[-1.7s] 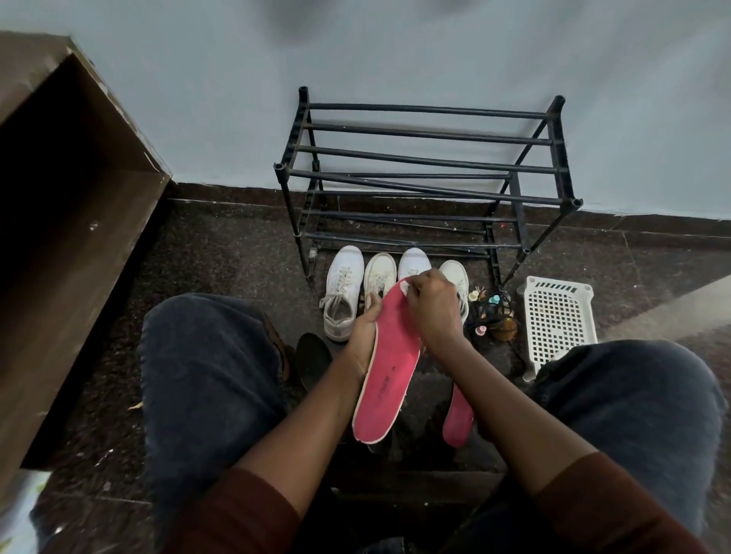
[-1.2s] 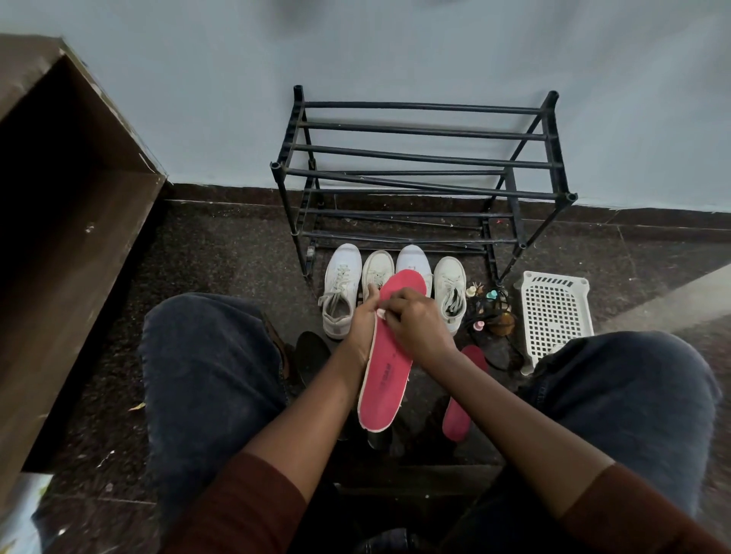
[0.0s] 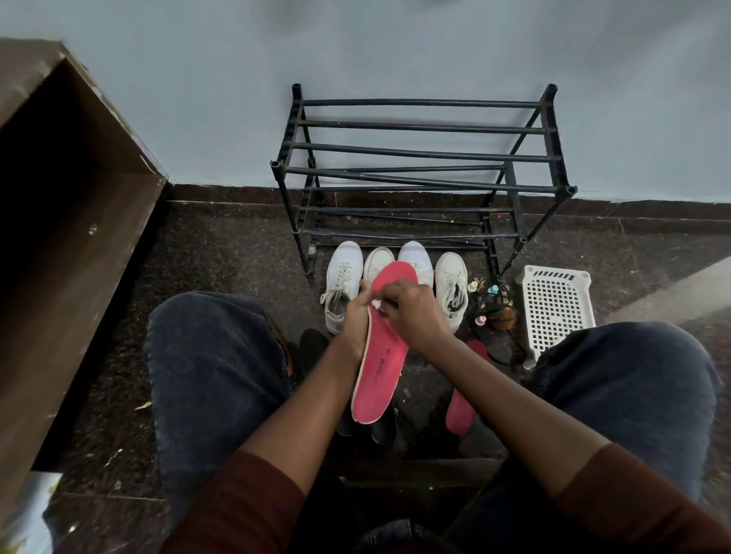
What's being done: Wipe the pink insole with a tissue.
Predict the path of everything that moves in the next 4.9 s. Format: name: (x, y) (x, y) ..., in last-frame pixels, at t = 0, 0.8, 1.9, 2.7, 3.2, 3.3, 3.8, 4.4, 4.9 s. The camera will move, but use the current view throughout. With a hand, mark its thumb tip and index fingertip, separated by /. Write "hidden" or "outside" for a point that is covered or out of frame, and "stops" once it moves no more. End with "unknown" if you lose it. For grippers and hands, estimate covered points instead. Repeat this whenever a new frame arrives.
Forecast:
pink insole: (385, 343) (391, 332) (389, 345) (393, 347) (386, 343) (387, 342) (394, 322) (396, 298) (376, 279)
crumpled white tissue: (377, 304) (394, 278) (395, 328) (384, 308) (379, 329) (379, 328) (386, 300) (390, 273) (365, 329)
left hand: (367, 281)/(400, 292) (365, 273)/(402, 278) (365, 294)/(390, 292) (364, 277)/(418, 288) (361, 277)/(403, 295) (357, 275)/(404, 293) (377, 279)/(415, 289) (377, 271)/(417, 273) (355, 263)/(404, 269)
right hand: (386, 300)/(377, 295) (400, 273)/(401, 279) (402, 319)/(403, 322) (391, 301)/(384, 296) (391, 321)/(375, 320) (387, 322)/(375, 319) (395, 293)/(384, 289) (398, 267)/(394, 260) (377, 324)/(364, 322)

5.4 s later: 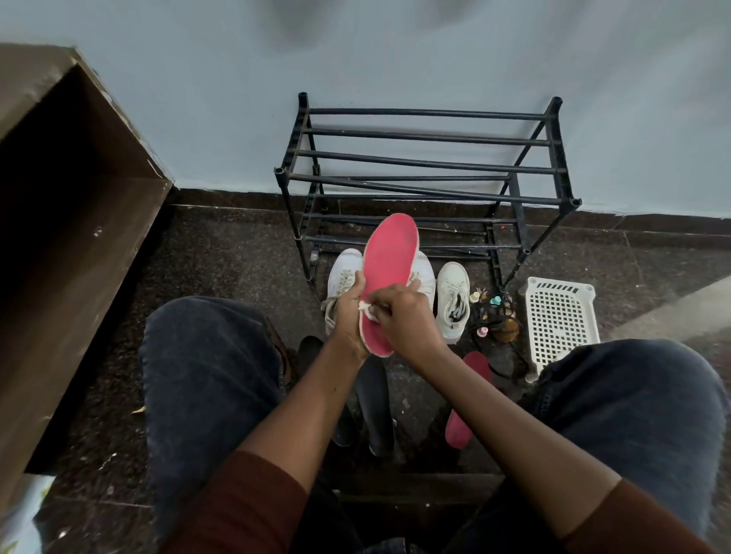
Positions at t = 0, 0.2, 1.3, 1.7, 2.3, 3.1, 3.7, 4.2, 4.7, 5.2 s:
pink insole: (386, 281) (375, 284) (372, 288) (385, 295) (384, 293) (375, 295) (389, 302) (389, 304) (391, 308) (399, 317)
crumpled white tissue: (367, 310) (362, 343) (363, 352) (372, 305) (373, 302) (360, 332) (393, 293) (383, 332) (376, 331) (395, 290)
left hand: (365, 272)/(409, 282) (352, 271)/(402, 282) (353, 277)/(392, 284) (366, 287)/(403, 289) (364, 285)/(399, 289) (356, 288)/(403, 300) (368, 295)/(398, 295) (370, 289)/(408, 304) (357, 287)/(408, 303) (382, 287)/(419, 296)
right hand: (378, 304)/(369, 298) (377, 337)/(360, 332) (375, 346)/(363, 342) (379, 297)/(371, 292) (379, 296)/(377, 295) (373, 323)/(362, 320) (398, 287)/(397, 284) (391, 328)/(387, 329) (387, 327)/(380, 325) (404, 286)/(399, 283)

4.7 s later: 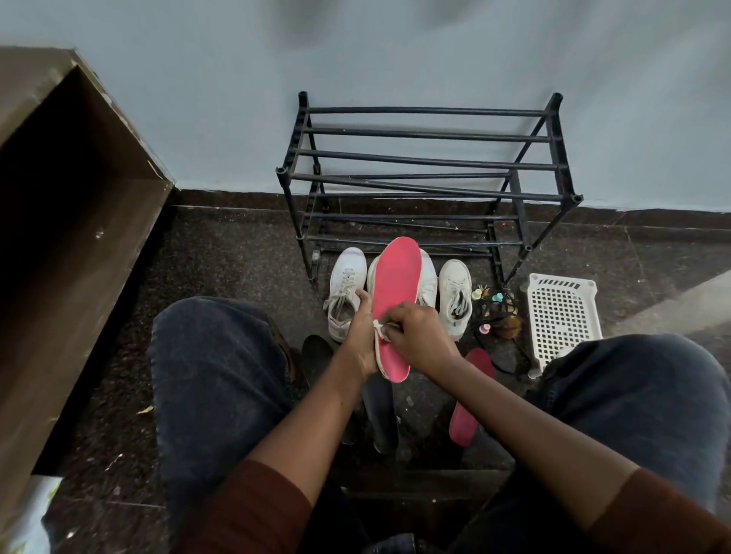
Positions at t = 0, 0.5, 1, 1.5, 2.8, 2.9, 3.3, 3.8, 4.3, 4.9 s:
pink insole: (395, 306) (403, 314) (390, 296) (381, 293) (388, 293) (382, 292) (378, 305) (384, 331) (391, 337) (395, 338)
crumpled white tissue: (380, 329) (398, 288) (378, 325) (377, 352) (380, 323) (384, 330) (383, 326) (393, 326) (421, 297) (409, 299)
left hand: (361, 286)/(412, 300) (386, 285)/(422, 294) (371, 279)/(412, 292) (357, 279)/(402, 290) (360, 285)/(404, 294) (356, 284)/(400, 293) (353, 272)/(397, 282) (377, 321)/(398, 310) (386, 330)/(403, 317) (385, 332)/(404, 324)
right hand: (391, 325)/(385, 323) (407, 284)/(403, 281) (390, 319)/(381, 316) (390, 350)/(380, 344) (390, 315)/(386, 316) (394, 324)/(386, 323) (387, 332)/(383, 329) (401, 318)/(394, 311) (429, 293)/(427, 287) (418, 296)/(415, 293)

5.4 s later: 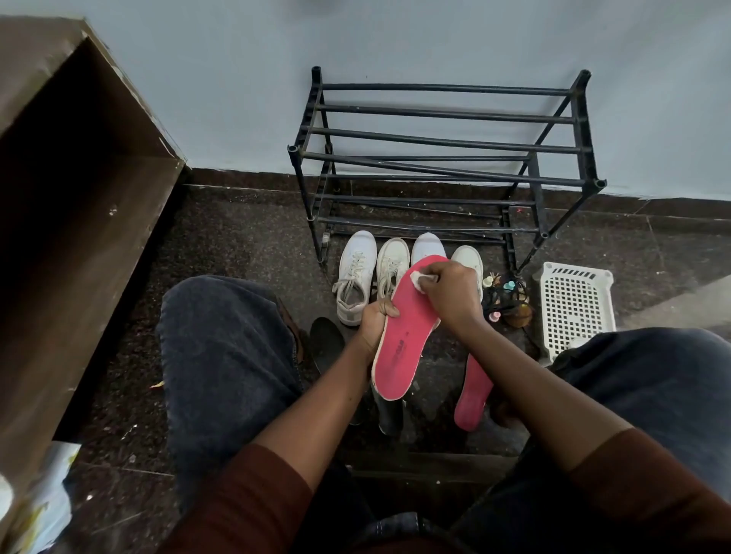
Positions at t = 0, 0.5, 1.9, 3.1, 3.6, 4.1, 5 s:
pink insole: (408, 327) (404, 326) (399, 338) (404, 348) (401, 340) (397, 330) (399, 318)
crumpled white tissue: (419, 280) (402, 310) (393, 322) (431, 283) (401, 307) (403, 296) (410, 314)
left hand: (399, 316)/(423, 310) (396, 315)/(416, 309) (386, 296)/(419, 306) (400, 298)/(437, 309) (388, 294)/(424, 303) (392, 295)/(417, 302) (379, 288)/(409, 293)
right hand: (425, 279)/(422, 275) (404, 307)/(400, 305) (399, 319)/(393, 312) (439, 283)/(433, 282) (409, 302)/(403, 297) (412, 290)/(405, 288) (418, 311)/(410, 313)

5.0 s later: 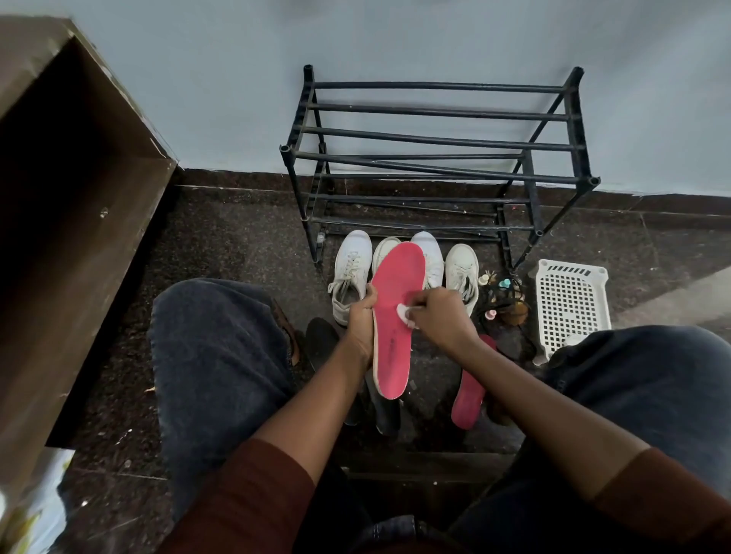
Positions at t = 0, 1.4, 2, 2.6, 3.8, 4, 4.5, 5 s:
pink insole: (394, 319) (392, 308) (407, 323) (387, 315) (431, 377) stops
crumpled white tissue: (405, 314) (412, 292) (422, 269) (421, 353) (431, 383) (433, 381) (470, 394) (474, 376)
left hand: (373, 289)/(404, 293) (364, 277)/(400, 275) (387, 282)/(422, 292) (363, 290)/(386, 296) (423, 373)/(420, 359) (423, 369)/(417, 356) (454, 397)/(449, 387) (465, 373)/(466, 372)
right hand: (413, 311)/(406, 314) (417, 289)/(414, 281) (430, 266)/(425, 257) (423, 351)/(417, 348) (433, 376)/(432, 381) (435, 376)/(433, 380) (474, 385)/(476, 394) (476, 374)/(472, 371)

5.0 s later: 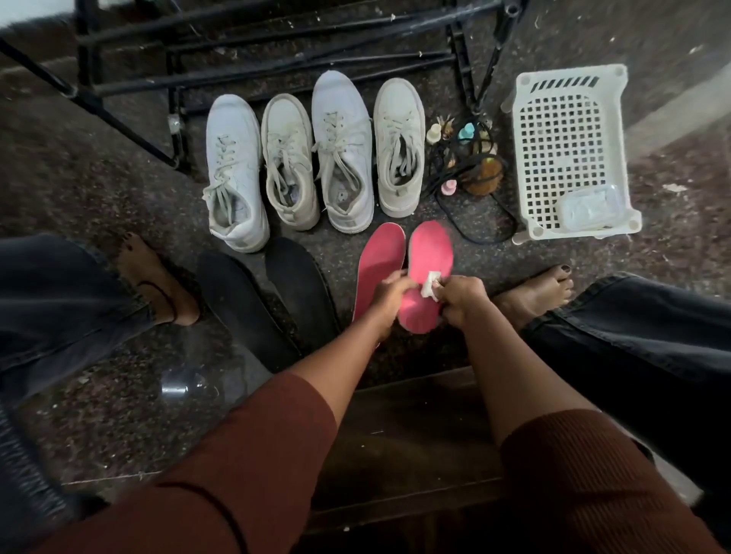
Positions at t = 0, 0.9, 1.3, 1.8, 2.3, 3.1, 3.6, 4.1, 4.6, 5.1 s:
pink insole: (426, 275) (260, 235) (271, 241) (276, 229) (239, 220) (241, 209) (238, 201) (235, 202) (244, 173) (193, 131)
crumpled white tissue: (431, 286) (182, 387) (167, 339) (175, 319) (126, 402) (120, 330) (162, 337) (115, 348) (83, 373) (1, 371)
left hand: (418, 285)/(420, 281) (153, 237)/(250, 245) (160, 259)/(251, 267) (140, 238)/(253, 240) (111, 246)/(213, 223) (107, 242)/(209, 229) (123, 236)/(210, 233) (102, 238)/(201, 227) (62, 197)/(228, 181) outside/(149, 118)
right hand: (432, 284)/(428, 279) (199, 379)/(167, 384) (176, 335)/(152, 331) (194, 320)/(159, 318) (173, 422)/(137, 434) (129, 314)/(89, 273) (173, 334)/(157, 287) (147, 337)/(92, 296) (115, 354)/(35, 295) (53, 338)/outside

